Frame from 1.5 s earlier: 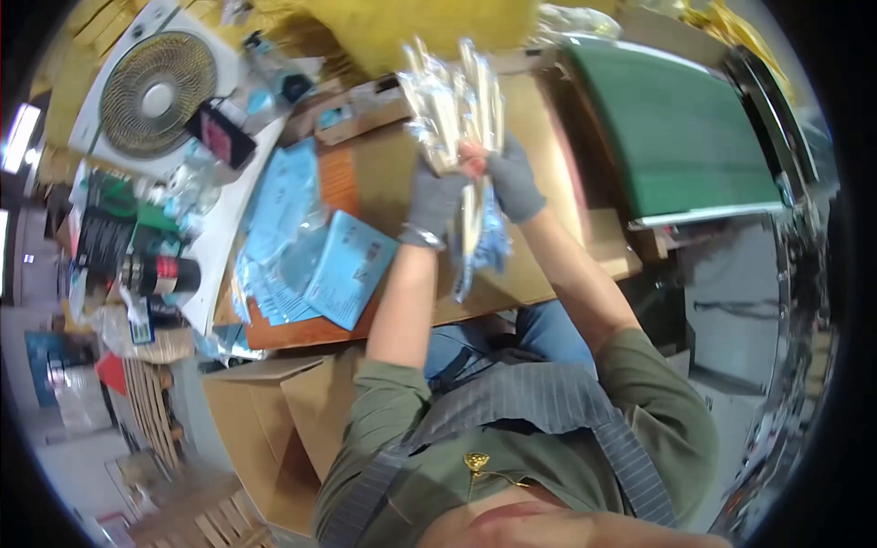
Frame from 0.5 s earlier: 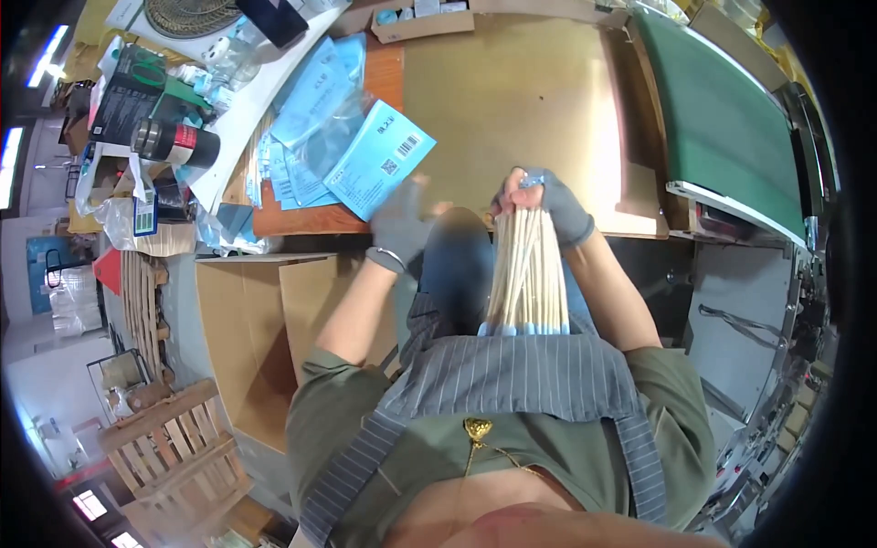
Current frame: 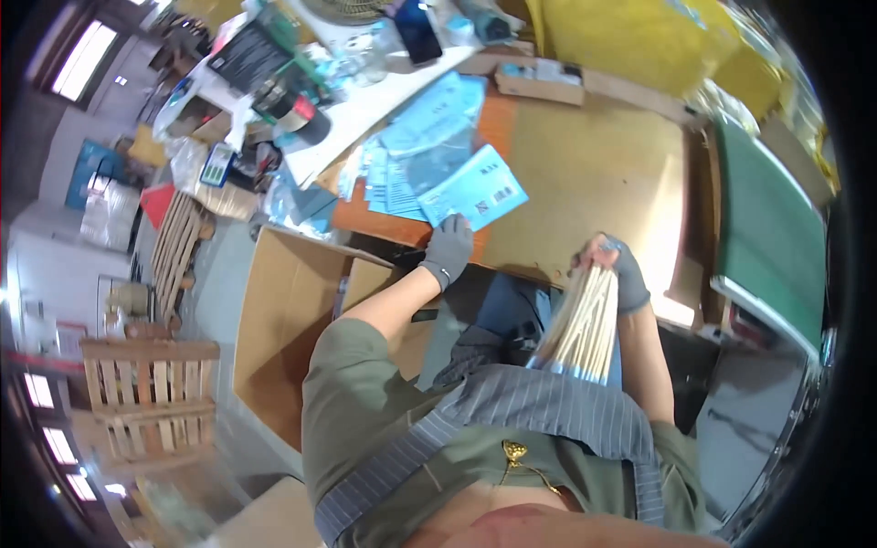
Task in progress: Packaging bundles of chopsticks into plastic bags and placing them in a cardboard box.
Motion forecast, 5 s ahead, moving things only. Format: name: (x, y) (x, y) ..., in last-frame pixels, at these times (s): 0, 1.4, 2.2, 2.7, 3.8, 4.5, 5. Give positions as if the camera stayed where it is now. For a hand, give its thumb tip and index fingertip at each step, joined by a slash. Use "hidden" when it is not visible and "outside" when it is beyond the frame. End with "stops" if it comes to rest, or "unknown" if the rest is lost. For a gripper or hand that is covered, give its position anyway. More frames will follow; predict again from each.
bundle of wrapped chopsticks: (581, 318) (572, 307) (571, 306) (567, 316) (589, 186) (507, 229) (284, 270)
blue plastic bag: (474, 190) (489, 179) (554, 204) (557, 236) (595, 170) (476, 242) (287, 289)
left hand: (462, 241)/(460, 219) (466, 178)/(458, 184) (551, 227)/(548, 223) (555, 290)/(565, 265) (539, 149)/(541, 140) (501, 225)/(513, 193) (273, 311)/(294, 274)
right hand: (601, 251)/(593, 258) (580, 249)/(557, 223) (572, 251)/(557, 233) (576, 276)/(562, 266) (656, 142)/(652, 142) (479, 255)/(467, 254) (401, 322)/(342, 314)

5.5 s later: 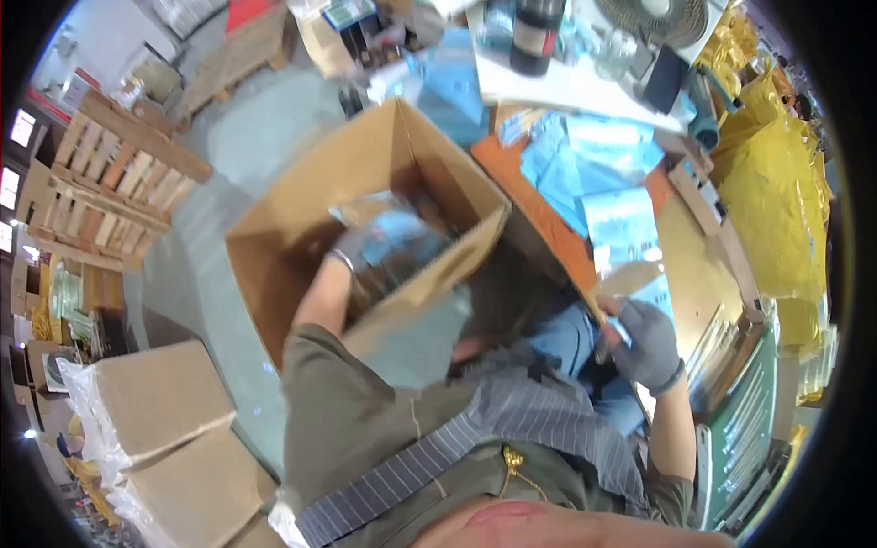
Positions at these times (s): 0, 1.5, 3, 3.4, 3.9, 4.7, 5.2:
bundle of wrapped chopsticks: (718, 356) (718, 356) (689, 328) stops
blue plastic bag: (647, 301) (638, 313) (621, 293) stops
left hand: (363, 232)/(366, 227) (690, 233)/(692, 227) (673, 324)/(677, 293) (672, 324)/(678, 293) (672, 325)/(676, 293) (671, 323)/(677, 291) (662, 306)/(672, 279)
right hand: (605, 334)/(602, 305) (637, 335)/(649, 321) (653, 385)/(675, 385) (648, 383)/(671, 381) (645, 382)/(670, 380) (646, 385)/(669, 381) (715, 392)/(741, 392)

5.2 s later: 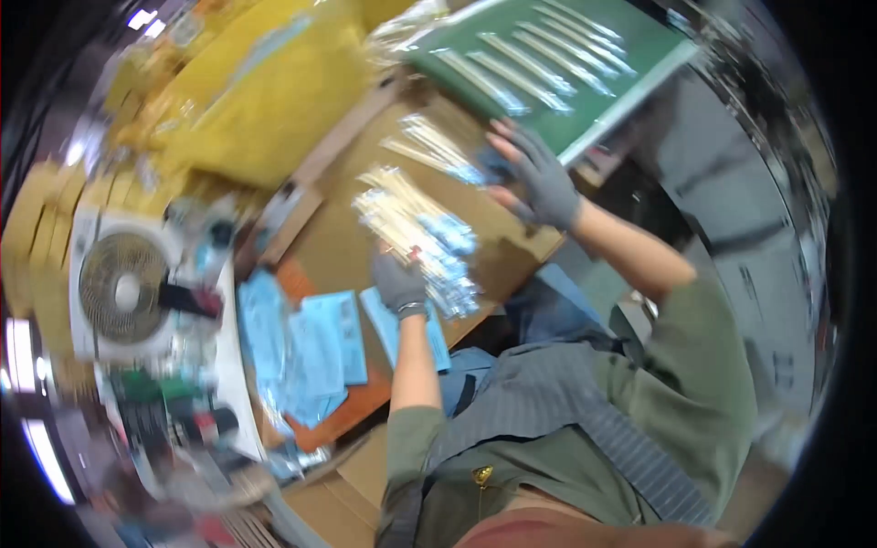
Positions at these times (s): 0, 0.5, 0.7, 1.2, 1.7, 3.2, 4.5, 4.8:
bundle of wrapped chopsticks: (418, 240) (429, 240) (418, 251) (448, 200) (390, 224) (487, 364) (461, 369) (460, 367)
blue plastic bag: (404, 329) (404, 329) (404, 329) (404, 329) (404, 329) (402, 316) (390, 312) (378, 328)
left hand: (414, 253)/(383, 242) (438, 236)/(401, 227) (428, 246)/(393, 241) (416, 204)/(396, 223) (395, 208)/(382, 198) (445, 326)/(432, 319) (416, 315)/(413, 314) (413, 331)/(405, 326)
right hand: (499, 191)/(497, 138) (603, 44)/(605, 34) (525, 85)/(519, 68) (454, 128)/(481, 113) (401, 187)/(395, 178) (446, 296)/(445, 295) (422, 319)/(397, 314) (417, 316)/(412, 317)

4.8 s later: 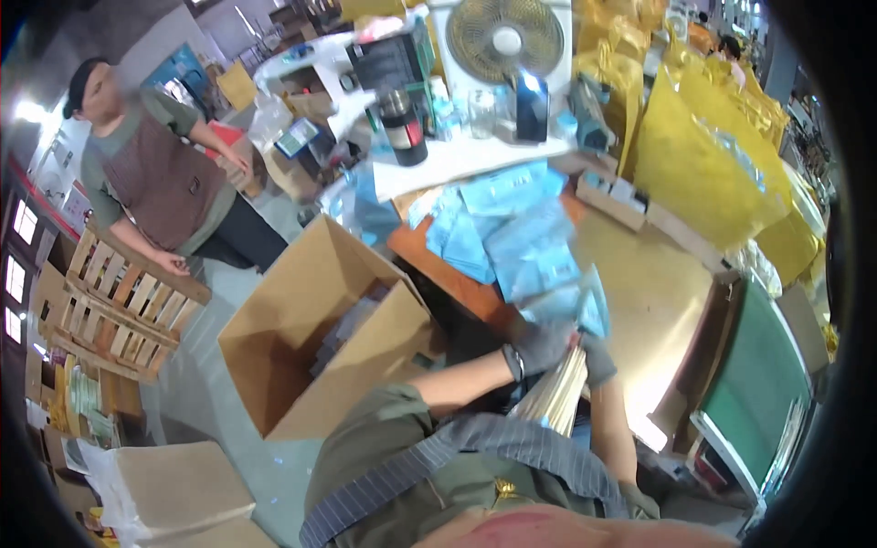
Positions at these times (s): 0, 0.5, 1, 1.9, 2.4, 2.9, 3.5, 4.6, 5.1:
bundle of wrapped chopsticks: (556, 388) (564, 393) (573, 400) (586, 294) (324, 270) (358, 338) hidden hidden hidden
blue plastic bag: (569, 307) (557, 371) (560, 381) (576, 291) (319, 293) (357, 339) hidden hidden hidden
bundle of wrapped chopsticks: hidden hidden hidden hidden hidden (577, 340) (680, 337) (631, 314) (633, 320)
left hand: (572, 338)/(571, 330) (542, 410)/(559, 388) (568, 357)/(578, 344) (530, 225)/(568, 269) (296, 270)/(320, 266) (322, 379)/(315, 381) (596, 336)/(600, 314) (611, 323)/(605, 295) (610, 323)/(605, 295)
right hand: (574, 338)/(568, 333) (592, 411)/(587, 407) (600, 380)/(604, 378) (610, 242)/(599, 233) (452, 301)/(434, 264) (495, 321)/(491, 299) (618, 344)/(648, 323) (610, 386)/(627, 376) (605, 387)/(626, 376)

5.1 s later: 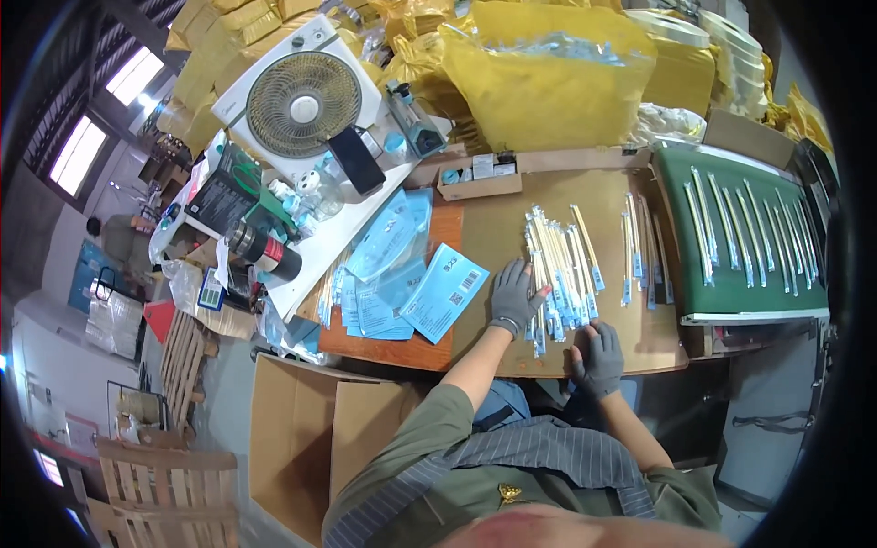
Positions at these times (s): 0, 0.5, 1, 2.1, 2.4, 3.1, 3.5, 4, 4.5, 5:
left hand: (547, 288)/(527, 266) (550, 284)/(532, 263) (555, 284)/(532, 261) (556, 287)/(533, 263) (556, 286)/(533, 263) (556, 286)/(533, 264) (556, 286)/(534, 262) (561, 291)/(545, 272) (543, 291)/(526, 264) (546, 291)/(524, 268)

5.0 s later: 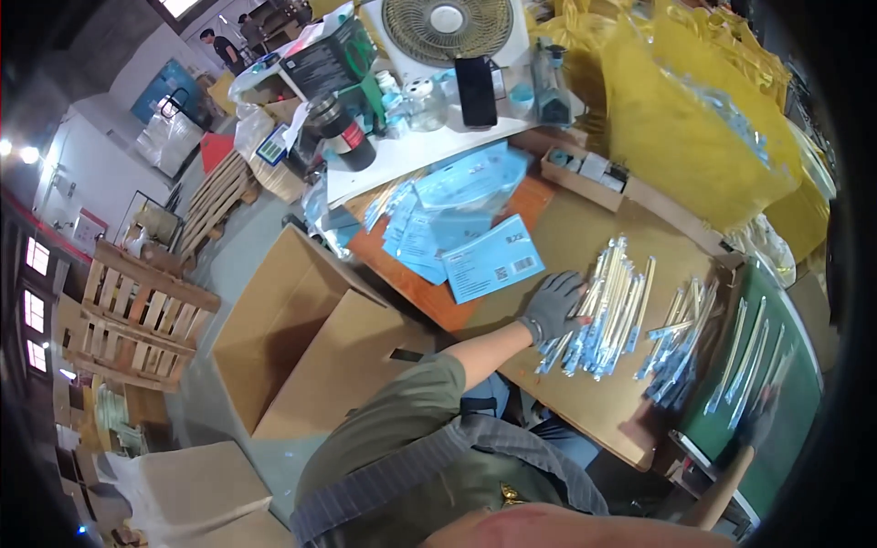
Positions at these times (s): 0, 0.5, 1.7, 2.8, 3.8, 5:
bundle of wrapped chopsticks: (604, 310) (651, 335) (598, 289) (529, 490) (514, 420) (526, 438)
blue plastic bag: (493, 258) (493, 258) (493, 258) (493, 258) (517, 260) (549, 325)
single wrapped chopstick pair: hidden hidden (519, 410) (575, 381) hidden hidden
left hand: (588, 320)/(583, 285) (632, 304)/(616, 291) (588, 331)/(600, 262) (535, 417)/(531, 412) (506, 274)/(500, 272) (555, 333)/(544, 320)
right hand: (766, 392)/(777, 384) (716, 334)/(715, 355) (573, 323)/(634, 254) (581, 468)/(583, 437) (544, 374)/(537, 358) (568, 393)/(572, 356)

